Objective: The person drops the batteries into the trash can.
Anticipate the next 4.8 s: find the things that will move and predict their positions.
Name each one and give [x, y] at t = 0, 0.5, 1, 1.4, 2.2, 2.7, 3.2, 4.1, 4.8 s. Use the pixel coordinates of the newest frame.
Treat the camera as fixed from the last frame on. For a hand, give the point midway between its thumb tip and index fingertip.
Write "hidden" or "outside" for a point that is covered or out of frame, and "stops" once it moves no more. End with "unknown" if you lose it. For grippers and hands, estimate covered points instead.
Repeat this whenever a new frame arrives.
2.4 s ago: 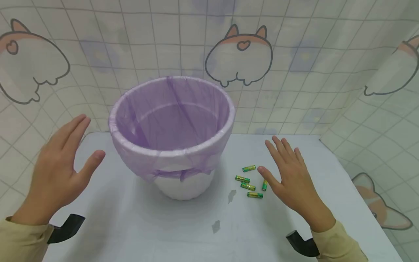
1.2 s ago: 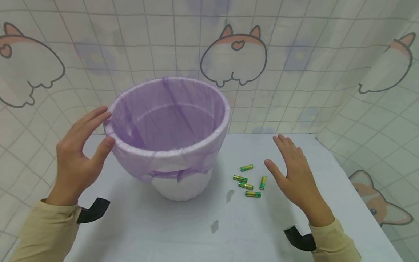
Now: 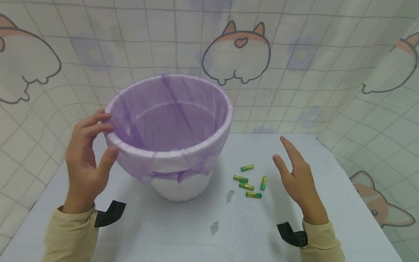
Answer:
green and yellow battery: [264, 183] [264, 183] [264, 183] [264, 183] [264, 183] [263, 181] [261, 182] [262, 177] [262, 169]
right hand: [274, 146] [272, 150] [273, 156] [268, 166] [261, 181] [260, 182] [258, 182] [259, 176] [259, 169]

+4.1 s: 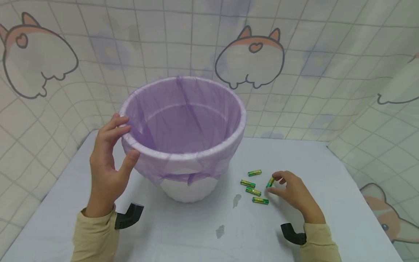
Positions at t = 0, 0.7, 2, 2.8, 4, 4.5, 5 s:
green and yellow battery: [270, 183] [271, 175] [272, 156] [269, 145] [262, 138] [259, 134] [256, 131]
right hand: [267, 181] [268, 174] [270, 156] [266, 146] [259, 140] [257, 135] [255, 132]

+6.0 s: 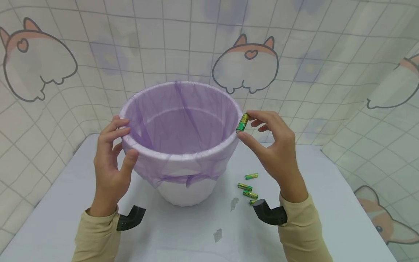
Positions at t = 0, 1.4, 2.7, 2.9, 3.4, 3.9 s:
right hand: [242, 125] [232, 124] [247, 129] [249, 131] [255, 137] [262, 142]

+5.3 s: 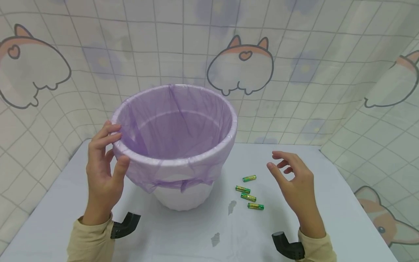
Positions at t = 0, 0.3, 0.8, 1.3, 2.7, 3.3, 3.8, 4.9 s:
right hand: [268, 158] [266, 159] [264, 159] [261, 161] [254, 166] [250, 169] [247, 172] [247, 175]

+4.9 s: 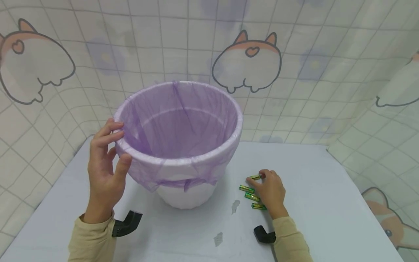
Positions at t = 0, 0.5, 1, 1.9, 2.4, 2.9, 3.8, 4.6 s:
green and yellow battery: [255, 178] [254, 178] [253, 176] [251, 169] [252, 165] [253, 164] [254, 162] [254, 155]
right hand: [251, 175] [250, 176] [249, 174] [248, 168] [249, 165] [250, 163] [252, 161] [251, 155]

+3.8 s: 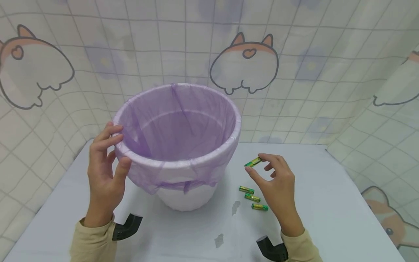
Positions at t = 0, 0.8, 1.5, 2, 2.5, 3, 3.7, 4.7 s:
green and yellow battery: [253, 162] [252, 156] [254, 150] [254, 144] [248, 136] [236, 129] [220, 143] hidden
right hand: [251, 162] [250, 155] [253, 150] [252, 144] [246, 136] [235, 129] [229, 132] [246, 141]

